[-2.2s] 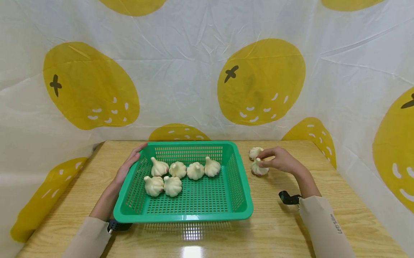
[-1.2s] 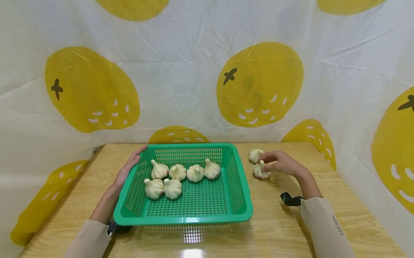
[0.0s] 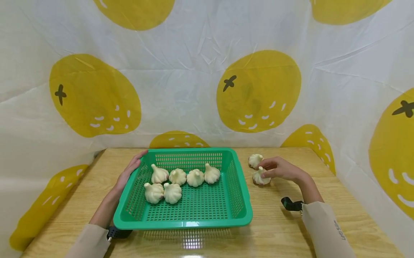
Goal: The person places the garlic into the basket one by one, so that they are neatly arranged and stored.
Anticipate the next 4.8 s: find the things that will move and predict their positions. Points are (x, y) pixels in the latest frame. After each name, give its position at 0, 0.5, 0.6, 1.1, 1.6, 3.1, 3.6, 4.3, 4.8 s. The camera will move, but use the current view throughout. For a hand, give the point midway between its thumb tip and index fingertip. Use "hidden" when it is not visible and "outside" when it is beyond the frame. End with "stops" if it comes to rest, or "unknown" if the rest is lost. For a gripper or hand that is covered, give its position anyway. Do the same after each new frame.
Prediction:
white garlic bulb: (261, 177) (264, 172) (264, 171) (263, 167) (261, 165) (239, 152) (219, 151) (199, 165) (195, 177)
right hand: (264, 174) (266, 168) (267, 168) (266, 163) (263, 160) (240, 148) (220, 146) (199, 162) (194, 175)

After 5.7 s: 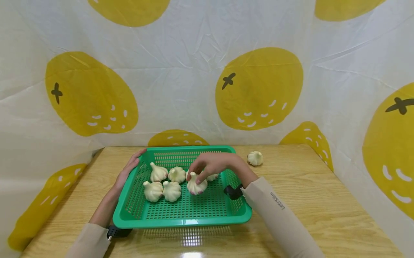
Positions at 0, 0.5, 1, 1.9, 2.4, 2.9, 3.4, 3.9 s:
white garlic bulb: (197, 185) (196, 185) (194, 188) (193, 190) (191, 190) stops

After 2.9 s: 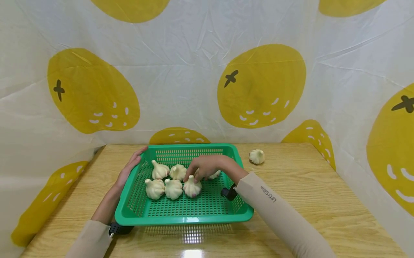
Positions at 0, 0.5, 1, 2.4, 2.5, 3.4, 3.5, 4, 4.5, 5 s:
right hand: (193, 183) (192, 180) (194, 176) (244, 144) (248, 144) (262, 143) (262, 143) (262, 148) (262, 150) (261, 153)

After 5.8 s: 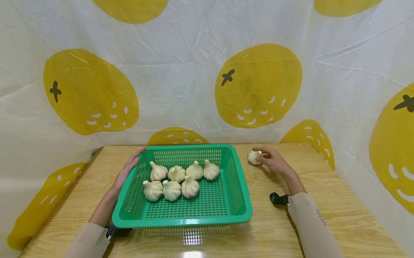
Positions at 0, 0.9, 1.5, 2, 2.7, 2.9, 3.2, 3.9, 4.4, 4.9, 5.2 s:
white garlic bulb: (256, 157) (257, 155) (257, 153) (256, 150) (255, 148) (254, 147) (251, 146) (241, 148) (235, 151) (227, 156) (221, 157)
right hand: (259, 154) (260, 151) (260, 149) (260, 146) (257, 144) (256, 143) (253, 142) (244, 144) (238, 147) (230, 152) (224, 153)

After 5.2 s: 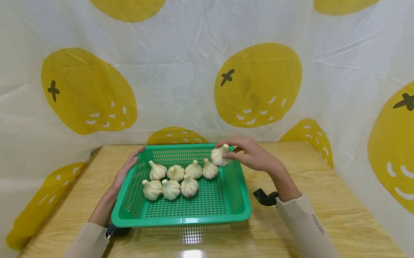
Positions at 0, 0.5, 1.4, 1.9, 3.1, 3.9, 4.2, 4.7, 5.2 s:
white garlic bulb: (221, 156) (213, 157) (209, 171) (210, 176) (211, 186) stops
right hand: (223, 153) (214, 154) (211, 170) (215, 173) (215, 179) stops

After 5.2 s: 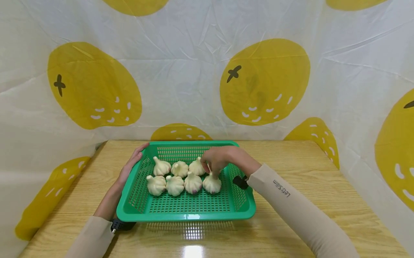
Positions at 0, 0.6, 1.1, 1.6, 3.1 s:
right hand: (216, 176) (216, 177) (217, 174) (231, 159) (267, 161)

